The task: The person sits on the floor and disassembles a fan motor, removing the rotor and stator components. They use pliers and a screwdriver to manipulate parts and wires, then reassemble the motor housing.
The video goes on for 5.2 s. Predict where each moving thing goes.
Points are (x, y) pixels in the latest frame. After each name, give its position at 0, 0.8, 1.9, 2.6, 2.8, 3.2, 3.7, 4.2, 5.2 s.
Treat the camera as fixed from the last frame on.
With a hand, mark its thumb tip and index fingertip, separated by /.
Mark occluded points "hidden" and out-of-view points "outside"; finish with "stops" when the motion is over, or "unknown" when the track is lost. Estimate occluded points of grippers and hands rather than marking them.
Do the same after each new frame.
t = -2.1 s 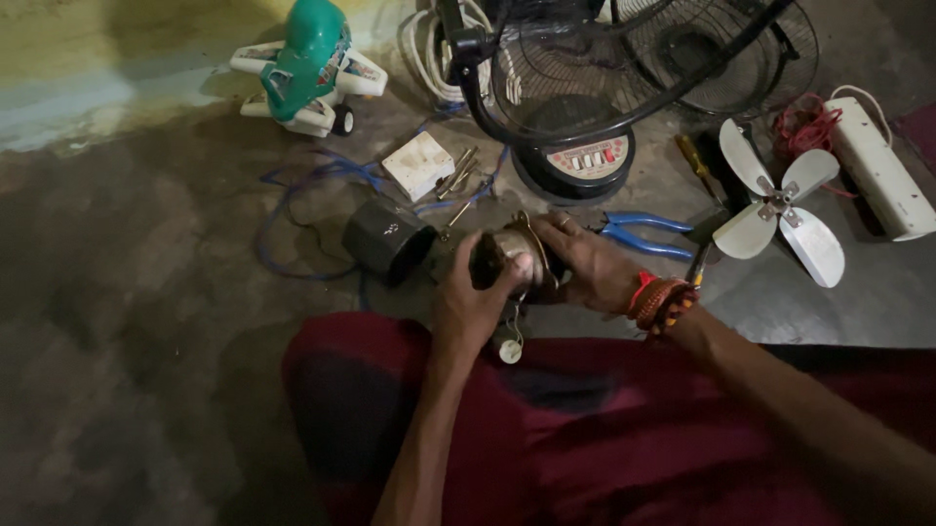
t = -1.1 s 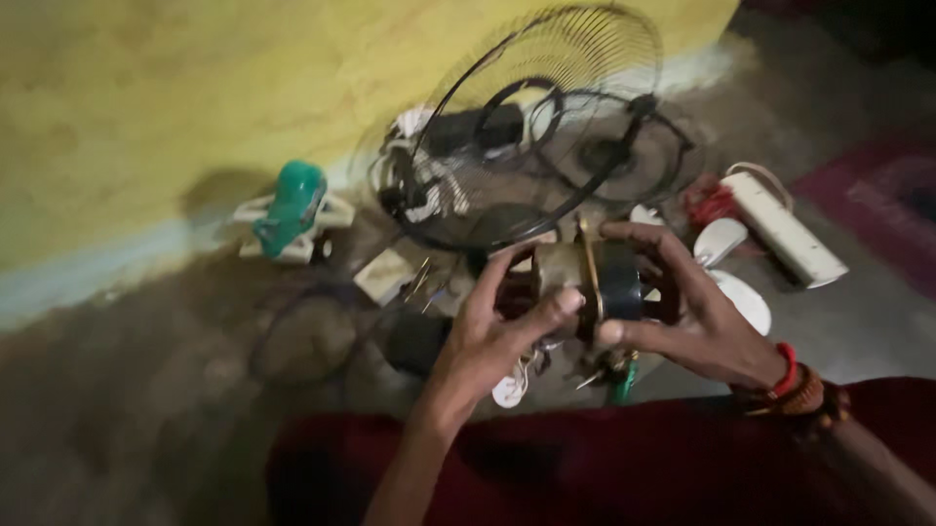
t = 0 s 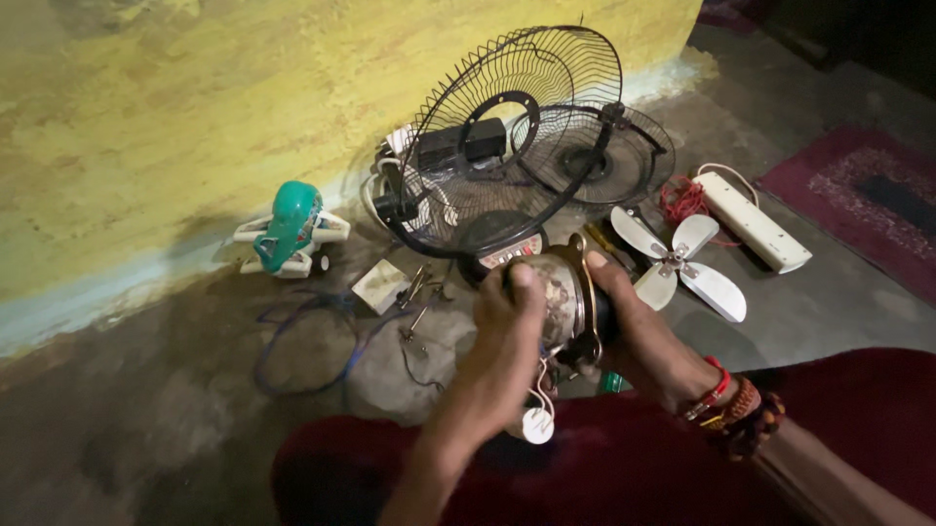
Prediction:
fan motor stator with metal housing and brass flange: (553, 300) (543, 304) (530, 323) (534, 317) (529, 297) (527, 277) (523, 286) (538, 287) (524, 313)
black vented motor end cover: (600, 307) (587, 305) (572, 326) (570, 319) (567, 301) (564, 277) (567, 269) (569, 261) (538, 280)
left hand: (514, 265)/(513, 269) (554, 332)/(505, 270) (545, 360)/(513, 283) (549, 361)/(520, 254) (543, 341)/(515, 241) (539, 320)/(514, 219) (542, 327)/(500, 240) (553, 344)/(509, 259) (505, 339)/(474, 284)
right hand: (596, 260)/(551, 288) (582, 264)/(554, 329) (564, 287)/(546, 300) (569, 274)/(539, 309) (568, 254)/(535, 293) (563, 231)/(534, 270) (570, 245)/(529, 257) (540, 321)/(560, 250) (543, 360)/(547, 260)

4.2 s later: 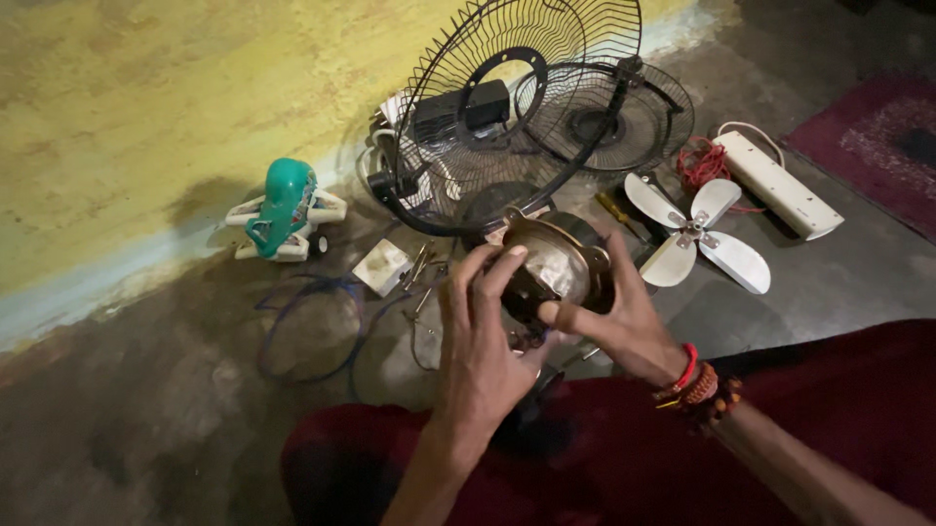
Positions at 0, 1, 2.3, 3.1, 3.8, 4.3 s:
fan motor stator with metal housing and brass flange: (547, 273) (531, 300) (462, 322) (443, 317) (456, 312) (455, 316)
black vented motor end cover: (582, 245) (524, 268) (415, 320) (492, 306) (476, 288) (476, 288)
metal rotor with shaft: hidden hidden hidden hidden (601, 333) (540, 295)
left hand: (564, 335)/(513, 245) (512, 329)/(475, 268) (450, 297)/(473, 259) (404, 301)/(425, 291) (428, 297)/(439, 290) (422, 302)/(438, 293)
right hand: (549, 313)/(571, 228) (553, 353)/(557, 242) (494, 368)/(501, 255) (517, 341)/(524, 275) (606, 354)/(590, 306) (545, 304)/(547, 282)

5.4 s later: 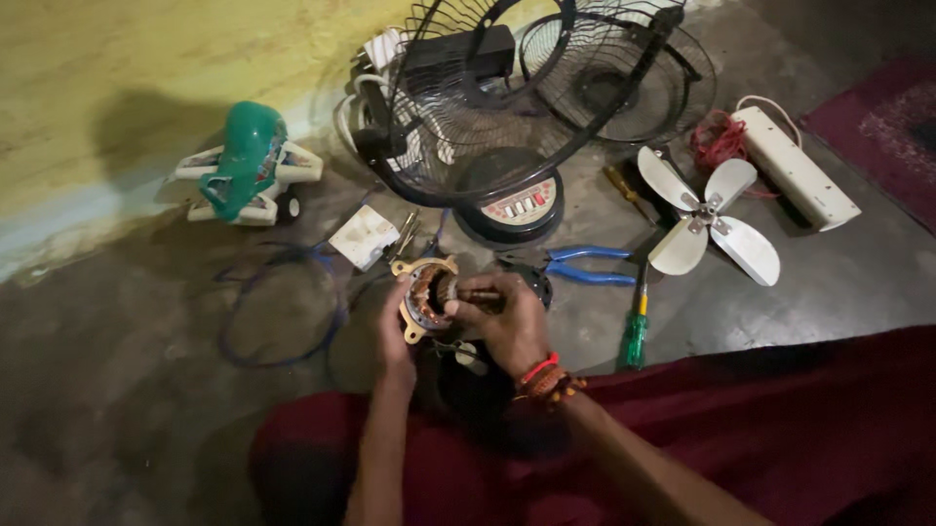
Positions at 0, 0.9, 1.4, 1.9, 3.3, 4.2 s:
left hand: (397, 286)/(414, 272) (402, 280)/(415, 274) (410, 282)/(424, 274) (421, 291)/(434, 281) (427, 282)/(431, 281) (393, 285)/(422, 267)
right hand: (453, 308)/(468, 289) (457, 296)/(459, 280) (454, 300)/(456, 285) (454, 302)/(457, 286) (467, 292)/(487, 290) (477, 283)/(483, 277)

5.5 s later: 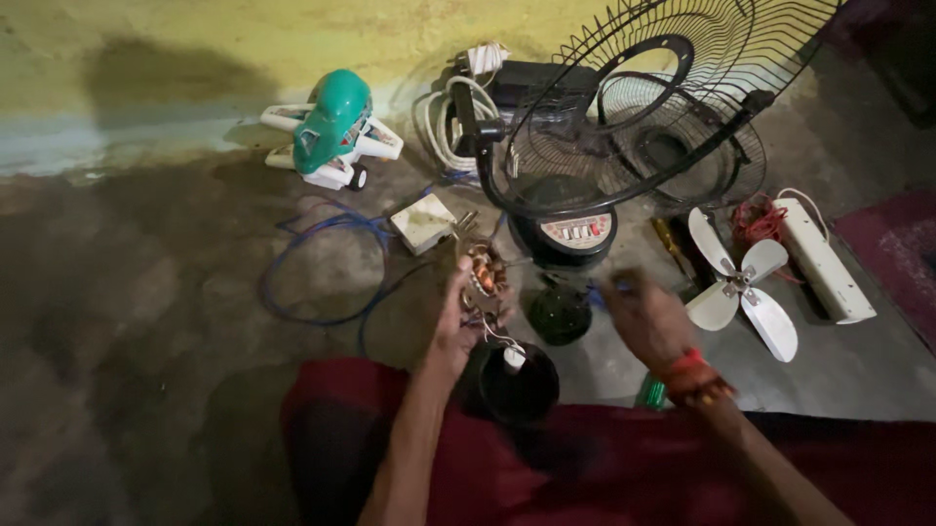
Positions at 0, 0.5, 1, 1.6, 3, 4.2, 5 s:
fan motor stator with metal housing and brass flange: (483, 281) (482, 281) (481, 290) (463, 280) (472, 279) (483, 288) (493, 290)
black vented motor end cover: (559, 314) (559, 314) (559, 314) (559, 314) (559, 314) (551, 324) (529, 272)
metal rotor with shaft: (499, 276) (499, 271) (496, 279) (467, 269) (473, 270) (488, 278) hidden
blue-handled pliers: (588, 291) (588, 291) (608, 297) (604, 283) (552, 270) (644, 305) (644, 305)
left hand: (462, 266)/(489, 268) (453, 265)/(494, 269) (454, 269)/(495, 279) (423, 265)/(478, 265) (433, 268)/(486, 264) (449, 265)/(499, 276) (471, 271)/(510, 273)
right hand: (602, 289)/(619, 279) (623, 371)/(669, 351) (629, 328)/(628, 279) (611, 324)/(631, 295) (558, 311)/(575, 270) (567, 360)/(543, 297) (538, 324)/(530, 238)

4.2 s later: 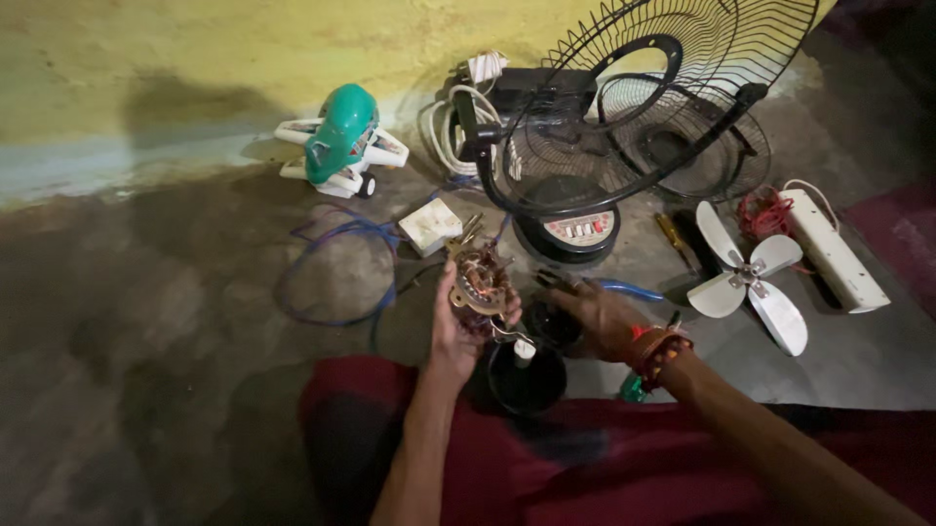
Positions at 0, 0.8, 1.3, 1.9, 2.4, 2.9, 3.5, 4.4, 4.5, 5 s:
black vented motor end cover: (551, 320) (526, 268) (528, 263) (512, 273) (491, 266) (485, 267) (467, 265) (484, 271) stops
blue-handled pliers: (607, 288) (607, 288) (607, 288) (607, 288) (607, 288) (586, 300) (534, 310) (517, 264) (537, 234) (551, 284)
left hand: (445, 261)/(494, 272) (467, 267)/(506, 269) (466, 262)/(509, 271) (463, 261)/(506, 260) (442, 261)/(499, 266) (435, 261)/(497, 267) (426, 259)/(479, 254) (444, 271)/(475, 254) (447, 263)/(479, 256) (441, 264)/(484, 257)
right hand: (565, 352)/(539, 292) (531, 315)/(522, 232) (517, 299)/(534, 229) (511, 318)/(513, 228) (577, 288)/(596, 240) (589, 338)/(609, 293) (550, 343)/(560, 308) (533, 293)/(536, 243) (548, 276)/(556, 232) (559, 318)/(569, 272)

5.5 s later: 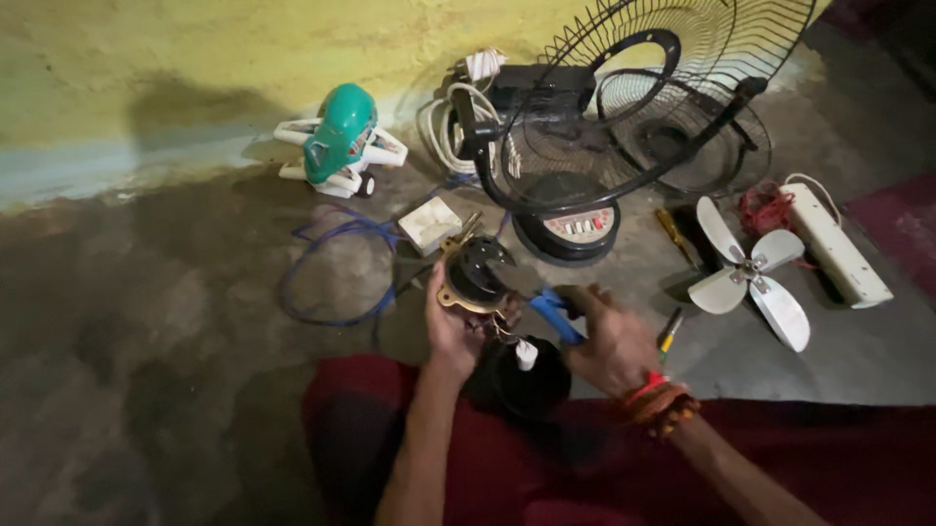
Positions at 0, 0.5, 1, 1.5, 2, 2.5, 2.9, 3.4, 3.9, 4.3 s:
fan motor stator with metal housing and brass flange: (472, 288) (487, 292) (485, 291) (482, 294) (484, 296) (522, 298) (529, 298) (518, 298) (511, 303) (506, 291)
black vented motor end cover: (480, 269) (498, 274) (511, 289) (504, 297) (509, 301) (561, 308) (570, 312) (560, 313) (546, 315) (529, 303)
blue-handled pliers: (544, 305) (588, 299) (606, 306) (622, 312) stops
left hand: (435, 272)/(474, 264) (443, 266)/(507, 271) (457, 276)/(503, 274) (453, 276)/(493, 265) (457, 274)/(487, 267) (543, 318)/(516, 273) (555, 324)/(512, 267) (536, 304)/(525, 276) (528, 306)/(496, 270) (513, 288)/(493, 270)
right hand: (572, 339)/(564, 293) (573, 311)/(599, 266) (510, 332)/(511, 247) (492, 339)/(515, 256) (490, 344)/(527, 262) (546, 346)/(547, 269) (545, 348)/(548, 267) (533, 346)/(561, 259) (534, 349)/(546, 275) (548, 335)/(548, 275)

